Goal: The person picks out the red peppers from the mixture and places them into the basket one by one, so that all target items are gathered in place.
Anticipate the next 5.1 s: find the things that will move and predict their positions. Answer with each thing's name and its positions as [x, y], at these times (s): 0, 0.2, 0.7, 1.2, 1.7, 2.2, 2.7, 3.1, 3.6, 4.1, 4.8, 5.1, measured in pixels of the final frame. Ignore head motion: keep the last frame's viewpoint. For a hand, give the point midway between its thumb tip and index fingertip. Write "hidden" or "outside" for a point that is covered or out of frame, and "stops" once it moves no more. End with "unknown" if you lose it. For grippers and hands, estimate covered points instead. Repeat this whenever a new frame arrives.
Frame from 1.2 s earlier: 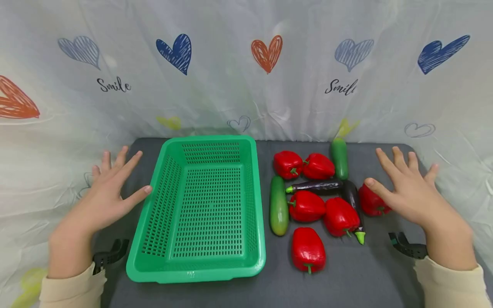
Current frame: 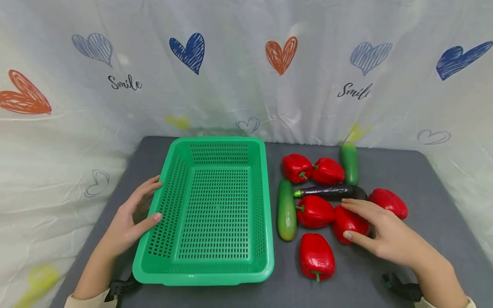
red bell pepper: [350, 224] [350, 224] [350, 224] [348, 233] [348, 234] [348, 234] [353, 227] [355, 221] [343, 210] [326, 205] [295, 209] [286, 213]
right hand: [340, 221] [341, 224] [344, 227] [340, 231] [341, 232] [341, 232] [346, 226] [349, 219] [337, 208] [319, 203] [286, 205] [276, 209]

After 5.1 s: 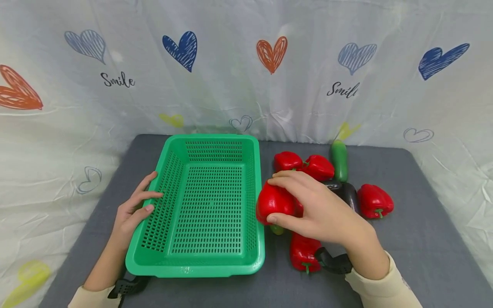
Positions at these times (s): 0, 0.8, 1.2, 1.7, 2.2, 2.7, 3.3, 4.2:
red bell pepper: [276, 204] [252, 216] [243, 221] [240, 227] [235, 235] [233, 236] [226, 235] [221, 228]
right hand: [267, 202] [241, 216] [230, 219] [227, 227] [223, 236] [220, 239] [213, 237] [210, 233]

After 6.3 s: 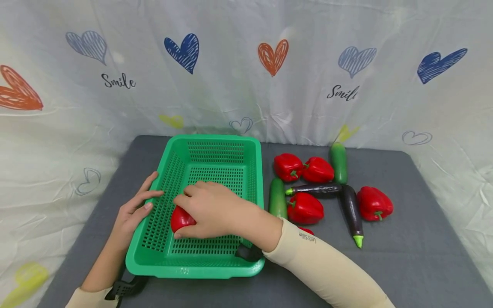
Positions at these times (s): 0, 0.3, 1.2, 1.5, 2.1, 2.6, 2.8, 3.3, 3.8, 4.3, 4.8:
red bell pepper: [186, 220] [184, 227] [183, 242] [183, 241] stops
right hand: [176, 222] [174, 230] [171, 242] [171, 243] [175, 240] [173, 242] [172, 242] [172, 242] [169, 232] [173, 228] [176, 224]

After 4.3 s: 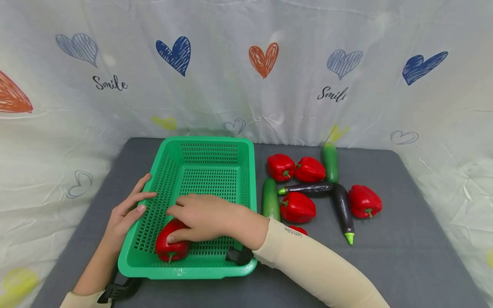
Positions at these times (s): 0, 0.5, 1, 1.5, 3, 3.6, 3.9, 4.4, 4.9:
right hand: [166, 229] [169, 225] [174, 220] [183, 219] [220, 208] [252, 198] [267, 199] [282, 214] [291, 225]

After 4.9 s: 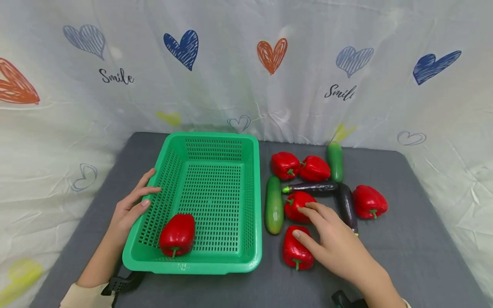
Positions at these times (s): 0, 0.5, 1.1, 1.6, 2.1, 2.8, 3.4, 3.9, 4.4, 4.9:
red bell pepper: [298, 248] [298, 248] [298, 248] [298, 248] [298, 248] [297, 247] [298, 246] [298, 241] [296, 236] [296, 230]
right hand: [295, 223] [299, 233] [294, 243] [291, 246] [289, 246] [289, 244] [291, 243] [293, 240] [292, 238] [291, 234]

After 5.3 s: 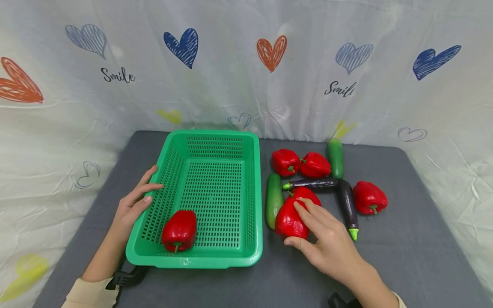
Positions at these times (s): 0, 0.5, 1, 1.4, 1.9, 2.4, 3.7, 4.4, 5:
red bell pepper: [293, 219] [288, 209] [282, 204] [278, 200] [266, 197] [256, 197] [224, 199] [212, 203] [214, 209]
right hand: [286, 224] [281, 214] [279, 205] [272, 201] [259, 199] [247, 199] [212, 203] [202, 204] [204, 210]

